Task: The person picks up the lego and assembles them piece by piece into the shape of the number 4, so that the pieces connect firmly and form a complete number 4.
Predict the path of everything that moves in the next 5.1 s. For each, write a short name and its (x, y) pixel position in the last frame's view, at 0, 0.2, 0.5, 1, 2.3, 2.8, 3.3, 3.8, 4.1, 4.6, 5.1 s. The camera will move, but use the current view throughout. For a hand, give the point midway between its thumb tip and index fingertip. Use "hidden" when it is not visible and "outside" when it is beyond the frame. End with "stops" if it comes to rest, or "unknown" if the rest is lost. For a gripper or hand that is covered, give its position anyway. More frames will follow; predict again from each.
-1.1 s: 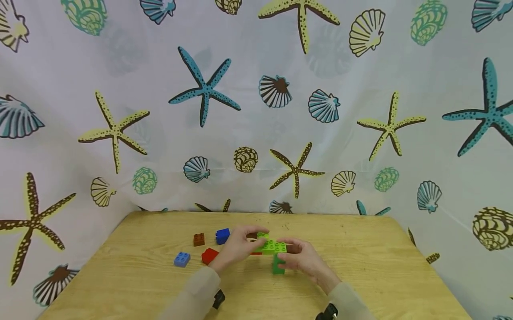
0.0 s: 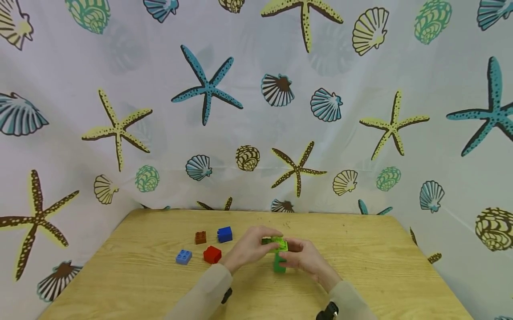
left hand: (267, 232) (267, 232) (269, 238) (269, 234) (269, 235) (258, 232) (240, 224) (230, 219) (222, 218) (217, 218) (216, 219)

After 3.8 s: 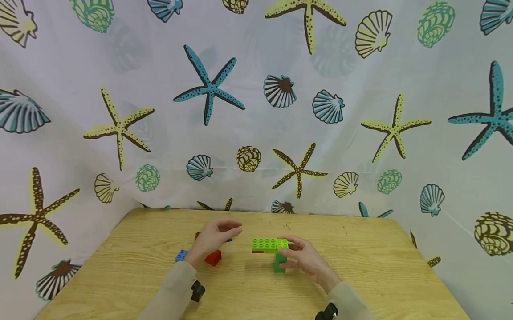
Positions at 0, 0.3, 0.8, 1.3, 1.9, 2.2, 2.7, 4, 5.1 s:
dark blue lego brick: (228, 239) (228, 239) (228, 239) (228, 239) (226, 234) (227, 234) (228, 233) (234, 225) (257, 224)
left hand: (231, 220) (223, 218) (217, 218) (216, 220) (216, 222) (216, 223) (217, 222) (228, 214) (248, 216)

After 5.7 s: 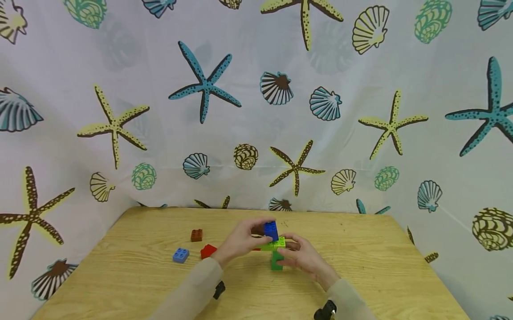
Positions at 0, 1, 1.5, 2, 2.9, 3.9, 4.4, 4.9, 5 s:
dark blue lego brick: (271, 231) (280, 236) stops
left hand: (260, 222) (267, 226) (267, 226) (267, 225) (263, 225) (229, 219) (212, 222) (206, 239) (205, 241)
right hand: (263, 233) (263, 234) (263, 234) (265, 229) (266, 222) (264, 221) (261, 225) stops

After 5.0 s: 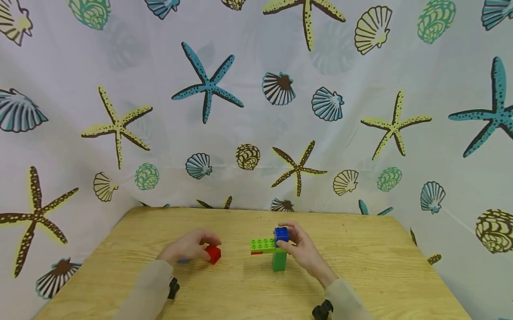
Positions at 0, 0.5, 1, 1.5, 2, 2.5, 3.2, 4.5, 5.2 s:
red lego brick: (213, 254) (216, 252) (222, 236) (242, 229) (250, 231) (251, 232) (256, 232) (257, 235) (258, 236)
left hand: (207, 241) (209, 240) (219, 226) (233, 220) (241, 223) (241, 223) (247, 222) stops

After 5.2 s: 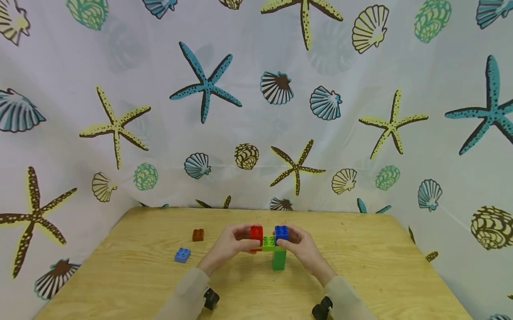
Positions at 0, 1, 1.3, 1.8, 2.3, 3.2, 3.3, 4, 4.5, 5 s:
brown lego plate: (198, 235) (198, 235) (198, 235) hidden hidden (199, 234) (199, 234) (213, 227) (230, 220) (243, 218)
left hand: (247, 225) (248, 221) (241, 216) (222, 216) (204, 221) (197, 227) (196, 227) (210, 217) (226, 212) (237, 211)

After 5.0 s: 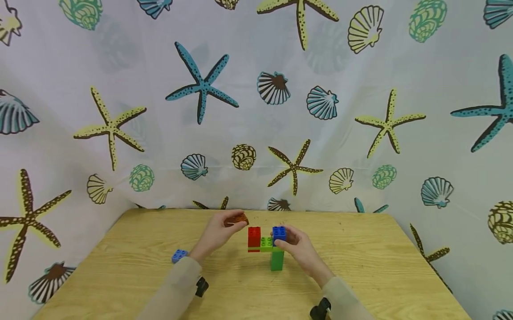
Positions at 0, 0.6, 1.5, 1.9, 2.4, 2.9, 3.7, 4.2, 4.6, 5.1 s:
brown lego plate: (240, 219) (255, 217) (274, 223) (277, 225) stops
left hand: (234, 211) (246, 209) (263, 215) (266, 217) (267, 220) (267, 219) (266, 221) (269, 221) (256, 211) (236, 214)

